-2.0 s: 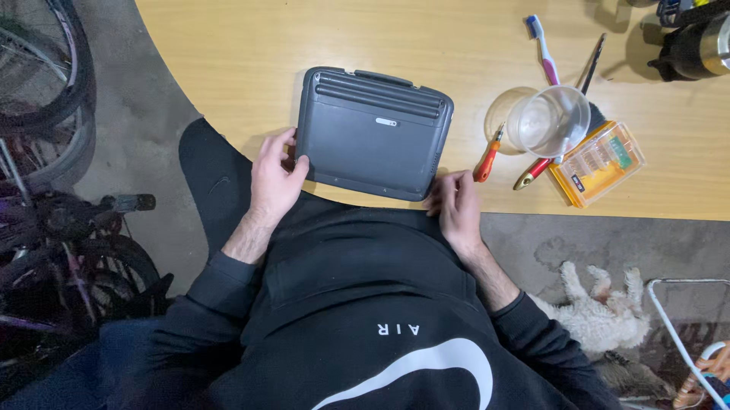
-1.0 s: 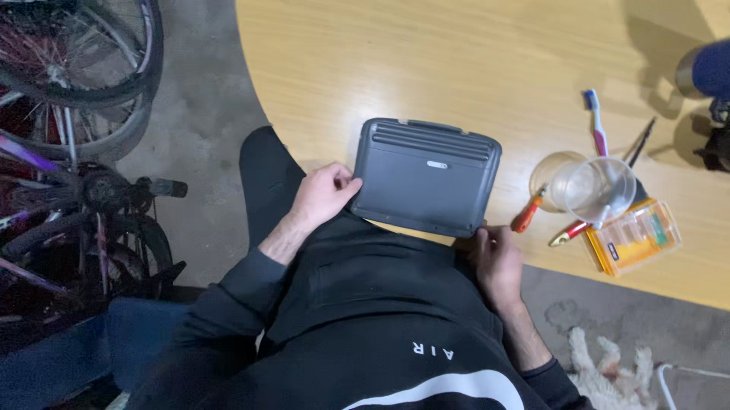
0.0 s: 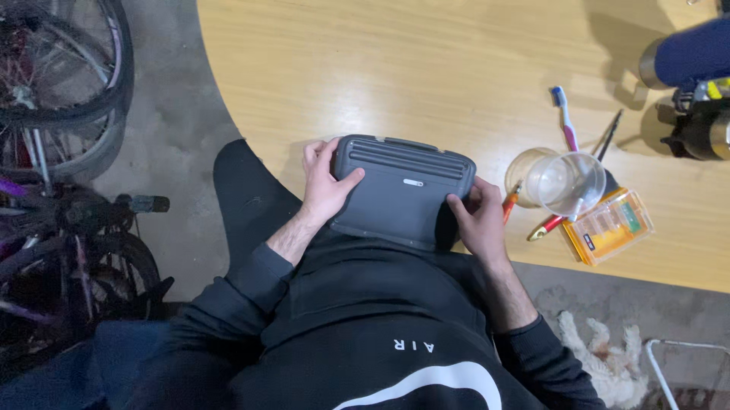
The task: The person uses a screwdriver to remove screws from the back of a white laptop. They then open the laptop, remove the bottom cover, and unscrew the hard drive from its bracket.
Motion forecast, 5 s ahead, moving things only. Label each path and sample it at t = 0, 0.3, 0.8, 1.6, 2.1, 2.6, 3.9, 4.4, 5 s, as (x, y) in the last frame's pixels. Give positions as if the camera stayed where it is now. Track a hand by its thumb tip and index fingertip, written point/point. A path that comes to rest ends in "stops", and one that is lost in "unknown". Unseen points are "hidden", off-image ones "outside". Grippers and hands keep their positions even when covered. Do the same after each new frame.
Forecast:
orange-handled screwdriver: (510, 203) (510, 199) (491, 207) (472, 192) (484, 195) (460, 199) (435, 216) (435, 213) (428, 214)
left hand: (362, 176)/(342, 140) (365, 176)/(349, 136) (404, 226)/(415, 187) (407, 250)/(420, 185) (407, 251)/(421, 185) (409, 248)/(422, 184) (410, 222)/(419, 186) stops
right hand: (442, 195)/(465, 176) (466, 219)/(482, 200) (484, 223)/(503, 206) (482, 205)/(474, 197) (491, 206)/(482, 194) (445, 200)/(462, 188) (425, 205)/(434, 211) stops

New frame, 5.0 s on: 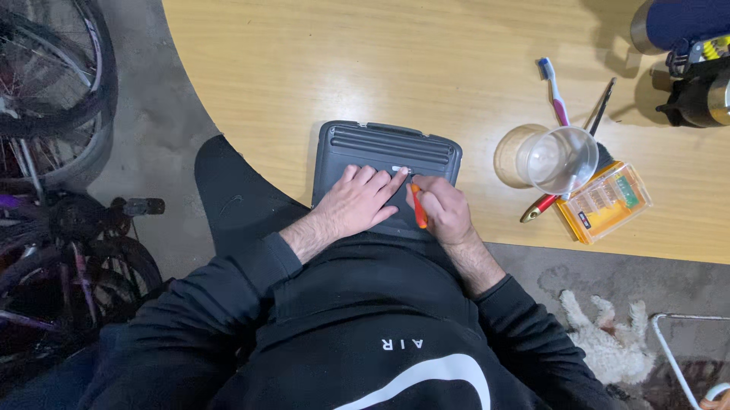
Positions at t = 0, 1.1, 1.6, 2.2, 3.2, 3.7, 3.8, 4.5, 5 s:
orange-handled screwdriver: (416, 202) (416, 207) (421, 205) (424, 203) (418, 199) (419, 198) (425, 195) (482, 202) (452, 160)
black laptop battery: (390, 143) (393, 128) (258, 100) (271, 79) outside stops
left hand: (398, 211)/(404, 172) (372, 141)/(370, 116) (256, 127)/(231, 102) (292, 110)/(280, 75) (319, 62)/(292, 6) (316, 167)/(315, 164) (327, 174)/(312, 176) (332, 185)/(318, 150) (366, 189)/(369, 154)
right hand: (408, 190)/(419, 196) (404, 197)/(413, 192) (407, 194)/(413, 191) (414, 198)/(418, 188) (406, 191)/(410, 185) (406, 187)/(410, 185) (407, 188)/(414, 184) (466, 191)/(498, 195) (443, 154)/(466, 154)

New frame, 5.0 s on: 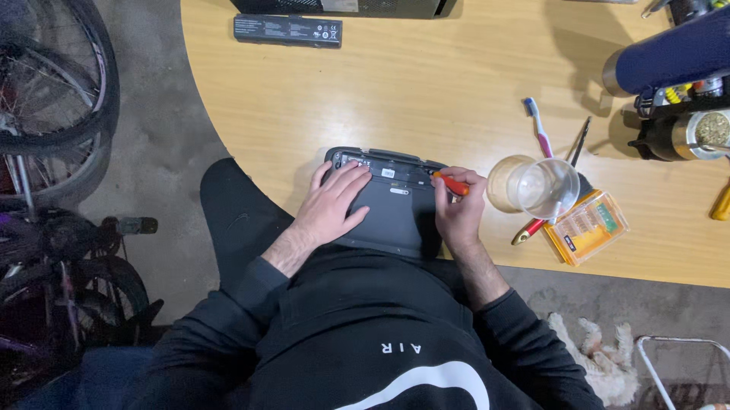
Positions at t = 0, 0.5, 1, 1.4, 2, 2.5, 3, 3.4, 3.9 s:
orange-handled screwdriver: (447, 182) (444, 179) (439, 170) (438, 166) (431, 166) (432, 167) (433, 168) (433, 168) (446, 181)
right hand: (439, 177)/(460, 177) (434, 175)/(452, 178) (429, 166)/(438, 165) (426, 166)/(441, 166) (427, 169)/(425, 155) (424, 166)/(445, 146) (429, 172)/(429, 149) (431, 173)/(425, 156) (440, 183)/(444, 172)

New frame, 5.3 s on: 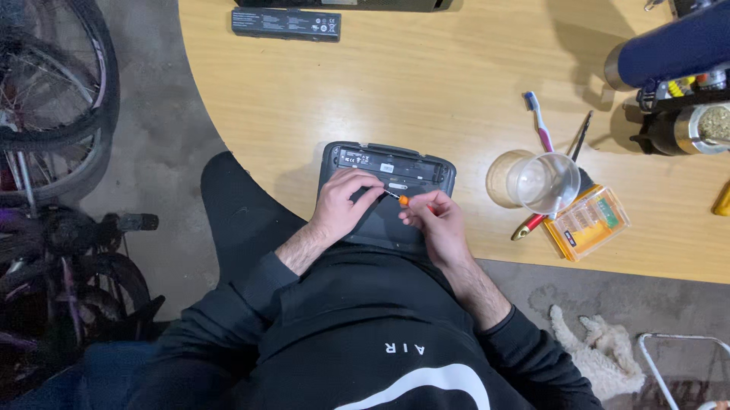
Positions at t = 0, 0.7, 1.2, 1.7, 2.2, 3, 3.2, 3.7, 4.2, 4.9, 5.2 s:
orange-handled screwdriver: (405, 200) (423, 239) (419, 238) (425, 237) (393, 156) (372, 155) (365, 150) (357, 151) (354, 149) (361, 153) (358, 157)
clear plastic cup: (544, 182) (557, 180) (504, 193) (496, 192) stops
left hand: (383, 188)/(383, 187) (539, 198)/(533, 196) (502, 203)/(490, 201) (418, 179)/(404, 183) (362, 197)/(359, 169) (363, 203)/(357, 169) stops
right hand: (413, 201)/(413, 200) (427, 243)/(431, 241) (423, 244)/(428, 242) (422, 239)/(423, 235) (390, 154)/(401, 148) (366, 156)/(369, 152) (353, 152)/(371, 146) (355, 155)/(365, 153) (344, 155)/(349, 141) (348, 160)/(356, 144) (359, 159)/(352, 149)

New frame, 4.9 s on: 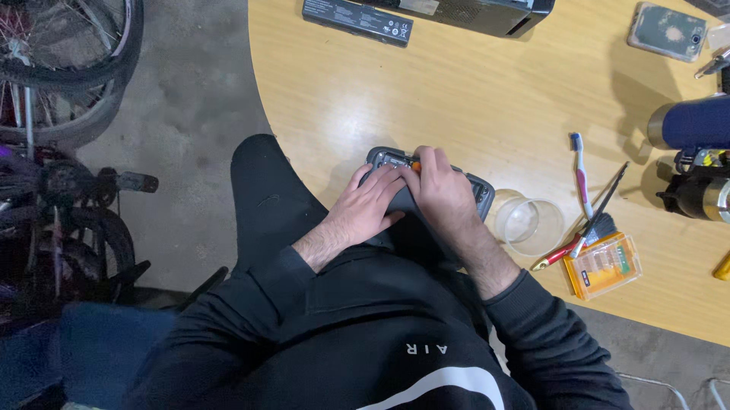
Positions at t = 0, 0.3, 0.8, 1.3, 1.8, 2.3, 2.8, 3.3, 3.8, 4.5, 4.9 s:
orange-handled screwdriver: (416, 166) (412, 169) (414, 168) (426, 175) (430, 180) (425, 174) (423, 169) (419, 169) (415, 169) (441, 199) (446, 217)
left hand: (403, 214)/(404, 181) (402, 214)/(404, 180) (403, 214)/(405, 179) (401, 213)/(404, 180) (404, 215)/(404, 181) (401, 214)/(404, 181) (401, 215)/(404, 181) (404, 215)/(404, 180) (404, 214)/(403, 180) (403, 197)/(400, 176) (424, 203)/(427, 199)
right hand: (403, 171)/(413, 157) (412, 172)/(407, 161) (412, 167)/(416, 158) (420, 174)/(424, 168) (420, 176)/(424, 172) (418, 175)/(421, 167) (416, 170)/(418, 163) (411, 163)/(414, 156) (420, 170)/(415, 168) (434, 198)/(443, 194) (440, 215)/(447, 211)

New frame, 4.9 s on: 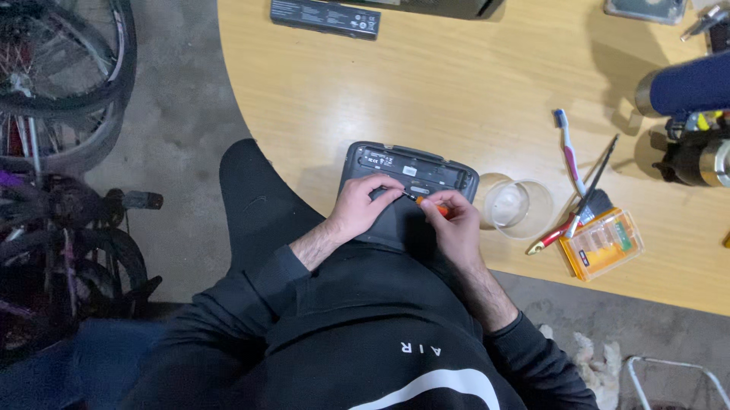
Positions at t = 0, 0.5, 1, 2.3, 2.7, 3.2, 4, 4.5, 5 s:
orange-handled screwdriver: (428, 204) (440, 247) (442, 244) (433, 177) (426, 169) (416, 159) (422, 161) (427, 160) (420, 163)
left hand: (401, 191)/(403, 186) (503, 216)/(502, 212) (445, 196)/(437, 195) (407, 199)/(409, 173) stops
right hand: (421, 202)/(428, 198) (424, 243)/(430, 238) (429, 239)/(434, 235) (423, 174)/(429, 169) (415, 156)/(425, 148) (417, 158)/(417, 149) (418, 167)/(416, 153) (407, 168)/(424, 149) (417, 166)/(416, 157)

